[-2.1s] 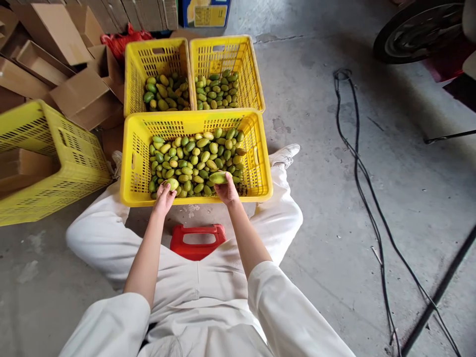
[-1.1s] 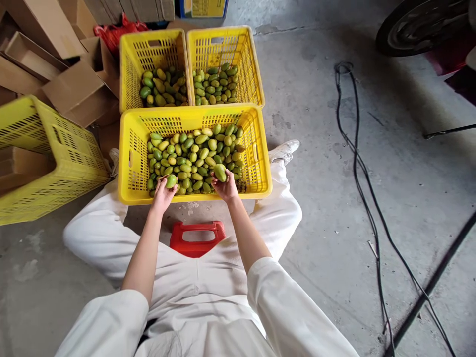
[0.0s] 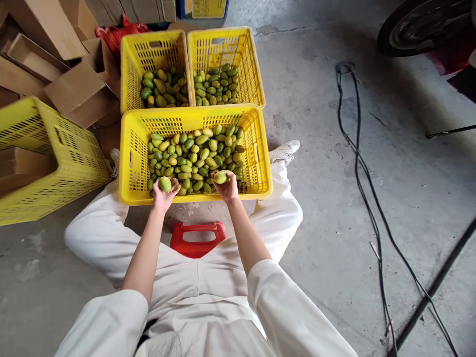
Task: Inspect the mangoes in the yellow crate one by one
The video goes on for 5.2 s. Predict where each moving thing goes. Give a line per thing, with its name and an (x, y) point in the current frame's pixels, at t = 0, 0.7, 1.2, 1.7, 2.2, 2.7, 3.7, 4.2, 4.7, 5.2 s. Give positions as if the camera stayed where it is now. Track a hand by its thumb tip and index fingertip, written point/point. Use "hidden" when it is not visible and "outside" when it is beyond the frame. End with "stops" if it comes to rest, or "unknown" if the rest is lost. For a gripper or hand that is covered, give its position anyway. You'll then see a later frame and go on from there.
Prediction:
yellow-green oblong mango: (220, 178) (219, 174) (218, 172) (226, 169) (219, 174) (221, 184) (222, 179) (220, 179) (222, 180) (218, 177)
left hand: (158, 173)/(167, 178) (166, 175)/(168, 178) (164, 175)/(165, 174) (170, 177)/(167, 178) (165, 176)/(167, 176) (162, 174)/(168, 177) (160, 172)/(165, 180) (165, 175)/(167, 178) (168, 177)/(165, 182) (161, 175)/(165, 177)
right hand: (225, 168)/(223, 170) (220, 170)/(220, 167) (219, 168)/(217, 169) (225, 166)/(221, 170) (214, 174)/(218, 168) (222, 170)/(225, 174) (221, 171)/(224, 168) (223, 171)/(222, 166) (222, 167)/(224, 171) (223, 171)/(223, 167)

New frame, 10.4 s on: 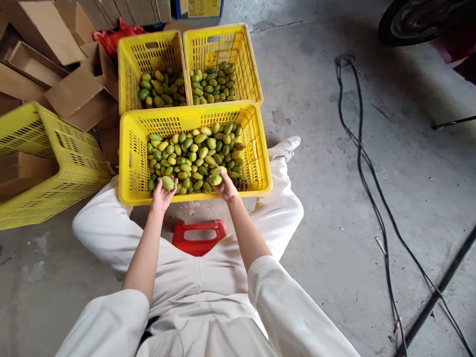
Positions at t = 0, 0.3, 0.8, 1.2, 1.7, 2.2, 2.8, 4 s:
right hand: (217, 168)/(217, 167) (218, 168)/(221, 169) (226, 170)/(225, 166) (223, 167)/(224, 168) (226, 168)/(224, 167) (227, 164)/(224, 166) (220, 167)/(219, 169) (228, 167)/(222, 169)

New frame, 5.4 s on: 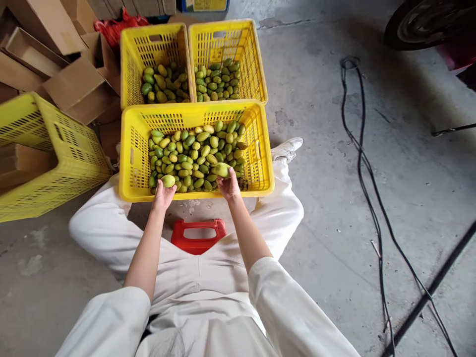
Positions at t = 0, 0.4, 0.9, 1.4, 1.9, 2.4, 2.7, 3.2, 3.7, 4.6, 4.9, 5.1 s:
yellow-green oblong mango: (221, 170) (228, 175) (230, 174) (226, 173) (225, 175) (226, 174) (225, 171) (228, 175) (228, 171) stops

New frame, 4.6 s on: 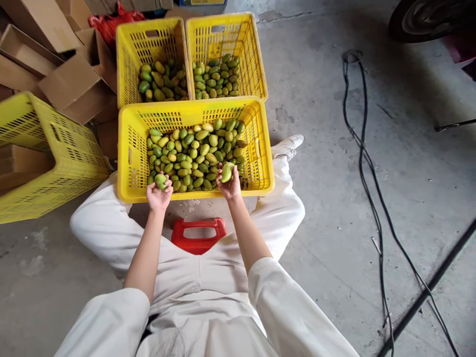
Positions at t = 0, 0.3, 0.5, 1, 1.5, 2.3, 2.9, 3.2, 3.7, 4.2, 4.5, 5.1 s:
left hand: (154, 179)/(158, 172) (155, 174)/(161, 170) (150, 173)/(160, 175) (143, 172)/(159, 178) (150, 172)/(162, 175) (153, 175)/(162, 175) (157, 171)/(164, 173) (153, 170)/(163, 175) (158, 172)/(162, 177) (157, 174)/(165, 174) (147, 172)/(163, 172) (148, 172)/(159, 178)
right hand: (232, 161)/(226, 163) (228, 165)/(226, 162) (227, 163)/(225, 165) (224, 165)/(225, 163) (225, 163)/(224, 167) (229, 162)/(222, 164) (220, 168)/(222, 166) (224, 163)/(222, 166) (226, 164)/(227, 169) (224, 166)/(224, 165) (228, 161)/(223, 164) (226, 161)/(223, 166)

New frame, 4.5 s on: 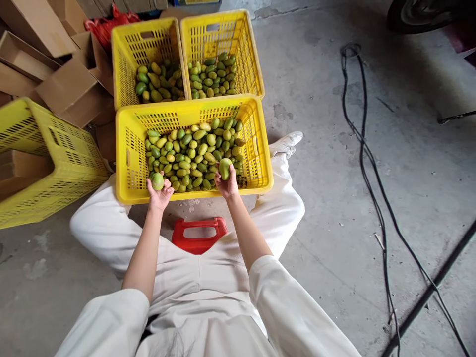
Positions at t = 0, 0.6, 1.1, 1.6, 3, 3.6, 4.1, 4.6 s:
left hand: (145, 173)/(161, 173) (147, 173)/(158, 179) (165, 176)/(163, 177) (162, 172)/(164, 179) (153, 175)/(159, 176) (155, 171)/(162, 176) (148, 174)/(157, 180) (154, 173)/(159, 171)

